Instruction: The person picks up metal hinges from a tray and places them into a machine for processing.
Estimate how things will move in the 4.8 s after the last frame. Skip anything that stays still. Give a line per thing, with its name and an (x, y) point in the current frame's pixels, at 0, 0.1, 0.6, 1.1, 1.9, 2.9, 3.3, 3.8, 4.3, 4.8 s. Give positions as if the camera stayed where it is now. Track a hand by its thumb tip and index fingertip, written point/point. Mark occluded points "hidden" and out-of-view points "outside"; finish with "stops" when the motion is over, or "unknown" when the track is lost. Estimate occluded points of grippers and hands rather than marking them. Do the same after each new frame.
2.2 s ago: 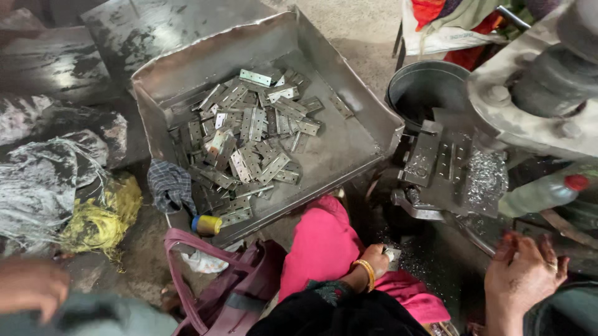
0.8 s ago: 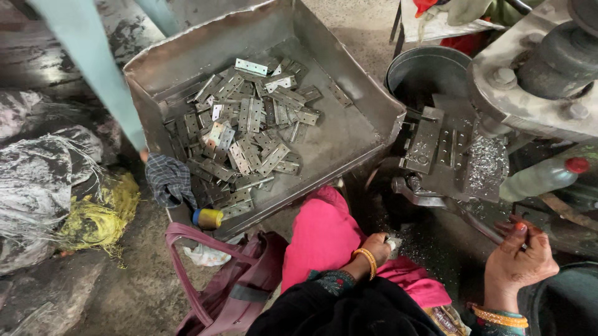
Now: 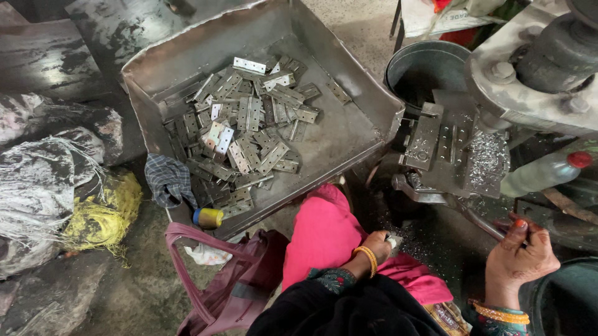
left hand: (393, 242)/(395, 240) (393, 243)/(395, 241) (391, 243)/(394, 241) (392, 242)/(394, 241) (395, 240)/(394, 240) (396, 239)/(396, 238) (393, 234)/(395, 224) stops
right hand: (518, 228)/(516, 222) (519, 228)/(515, 222) (519, 228)/(514, 221) (522, 230)/(510, 223) (523, 228)/(512, 220) (529, 229)/(515, 222) (531, 231)/(518, 225) (534, 228)/(521, 224) (532, 233)/(518, 223) (532, 227)/(516, 222)

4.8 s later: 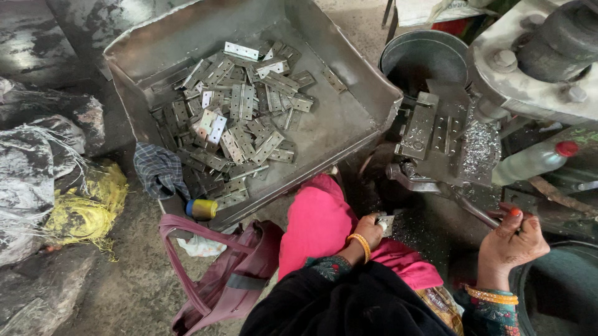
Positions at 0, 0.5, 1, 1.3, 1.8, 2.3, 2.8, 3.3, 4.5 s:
steel hinge with holes: (385, 225) (384, 225) (385, 225) (385, 223) (381, 219) (435, 182) (445, 166) (436, 141) (437, 135)
bent metal machine lever: (477, 212) (478, 211) (481, 209) (484, 206) (471, 211) (470, 209) (465, 213) (450, 212) (451, 212)
left hand: (384, 223)/(388, 216) (383, 223)/(385, 220) (383, 225)/(385, 221) (385, 223)/(387, 215) (383, 219)/(387, 213) (422, 180)/(433, 168) (442, 176)/(449, 153) (439, 153)/(434, 136) (438, 151)/(435, 135)
right hand: (519, 213)/(504, 208) (515, 215)/(504, 213) (524, 214)/(513, 207) (528, 206)/(516, 202) (502, 212)/(496, 220) (485, 217)/(485, 216) (476, 226)/(477, 216) (453, 234)/(464, 214) (451, 235)/(460, 223)

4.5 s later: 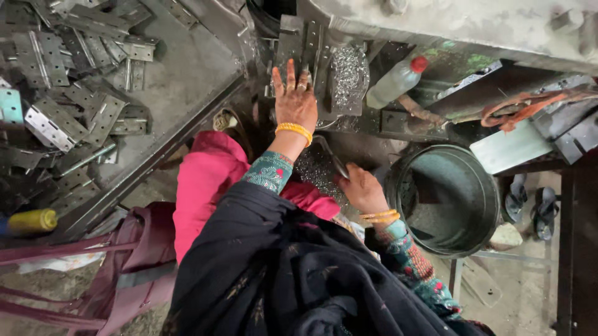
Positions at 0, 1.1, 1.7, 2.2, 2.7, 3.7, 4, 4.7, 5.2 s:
steel hinge with holes: (306, 79) hidden hidden (301, 97) (302, 86) (305, 81) (303, 77) hidden hidden
bent metal machine lever: (335, 161) (332, 169) (327, 154) (330, 148) (332, 158) (333, 166) (330, 167) (329, 171) (336, 156)
steel hinge with holes: (104, 119) (104, 119) (104, 119) (104, 119) (104, 119) (104, 119) (104, 119) (104, 119) (98, 108)
left hand: (311, 97)/(306, 79) (313, 80)/(313, 60) (321, 93)/(324, 71) (304, 116)/(301, 95) (308, 106)/(302, 88) (310, 100)/(305, 84) (307, 97)/(302, 88) (312, 84)/(307, 66) (135, 106)/(104, 103)
right hand: (338, 183)/(345, 169) (333, 190)/(344, 187) (338, 160)/(346, 152) (338, 157)/(345, 150) (333, 174)/(346, 158) (334, 190)/(344, 179) (334, 187)/(345, 177) (331, 190)/(341, 185) (346, 157)/(353, 151)

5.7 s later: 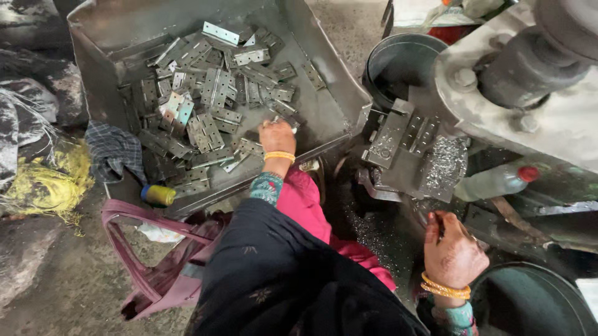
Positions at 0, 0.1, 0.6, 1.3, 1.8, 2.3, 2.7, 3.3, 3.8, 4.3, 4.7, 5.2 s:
bent metal machine lever: (422, 215) (423, 214) (421, 216) (421, 212) (419, 213) (419, 214) (419, 216) (432, 222) (408, 227) (401, 235) stops
steel hinge with holes: hidden hidden (287, 141) (289, 137) (289, 137) (287, 137) (294, 122) (404, 160) (405, 149) (409, 142) hidden hidden
left hand: (282, 126)/(280, 125) (288, 130)/(286, 128) (279, 147)/(277, 138) (278, 142)/(280, 137) (279, 143)/(280, 132) (277, 144)/(279, 132) (284, 123)/(285, 115) (398, 182)/(400, 165) (408, 168)/(406, 151) (410, 157)/(409, 143) (412, 152)/(413, 138) (409, 149)/(414, 131)
right hand: (433, 215)/(441, 214) (434, 215)/(440, 214) (432, 219)/(437, 220) (434, 220)/(436, 222) (432, 221)/(435, 221) (433, 221)/(436, 219) (432, 226)/(435, 226) (435, 231)/(447, 224) (403, 247)/(423, 237) (401, 253)/(413, 246) stops

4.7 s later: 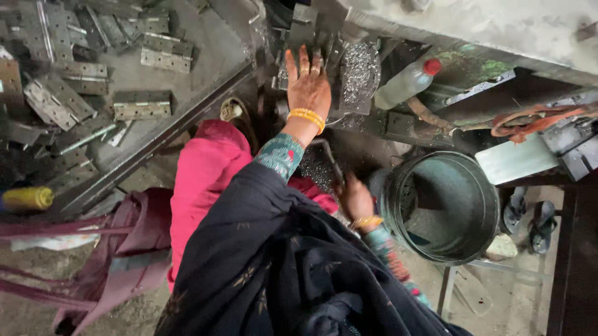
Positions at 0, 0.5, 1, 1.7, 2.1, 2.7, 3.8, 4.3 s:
bent metal machine lever: (335, 166) (336, 168) (335, 170) (337, 155) (337, 152) (337, 162) (336, 169) (334, 172)
steel hinge with holes: hidden hidden hidden (326, 76) (313, 80) stops
left hand: (320, 80)/(318, 63) (317, 77)/(318, 55) (316, 71)/(317, 54) (336, 89)/(332, 88) (318, 98)/(316, 83) (319, 102)/(315, 83) (317, 102)/(310, 94) (315, 100)/(313, 85)
right hand: (338, 183)/(348, 177) (336, 183)/(346, 178) (332, 185)/(344, 183) (344, 160)/(353, 152) (336, 166)/(351, 148) (340, 179)/(351, 165) (337, 184)/(348, 174) (333, 188)/(343, 185)

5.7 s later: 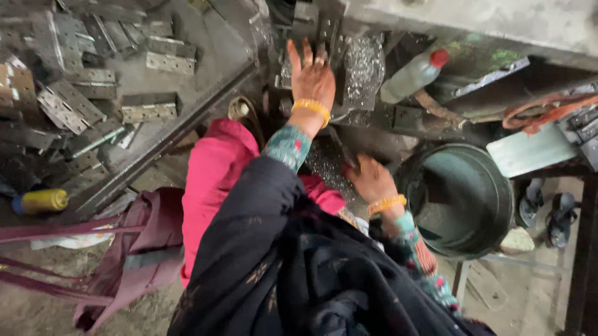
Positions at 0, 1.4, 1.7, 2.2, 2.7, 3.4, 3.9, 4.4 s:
steel hinge with holes: (171, 56) (194, 64) (206, 85) (279, 78) (324, 90) (316, 77) (315, 80) (320, 74)
left hand: (325, 75)/(324, 62) (194, 68)/(179, 45) (210, 84)/(210, 70) (276, 90)/(288, 71) (325, 113)/(331, 91) (319, 99)/(314, 75) (318, 101)/(315, 79) (320, 96)/(320, 79)
right hand: (353, 174)/(360, 163) (363, 141)/(369, 139) (359, 144)/(366, 140) (354, 153)/(361, 147) (349, 161)/(360, 141) (343, 160)/(352, 141) stops

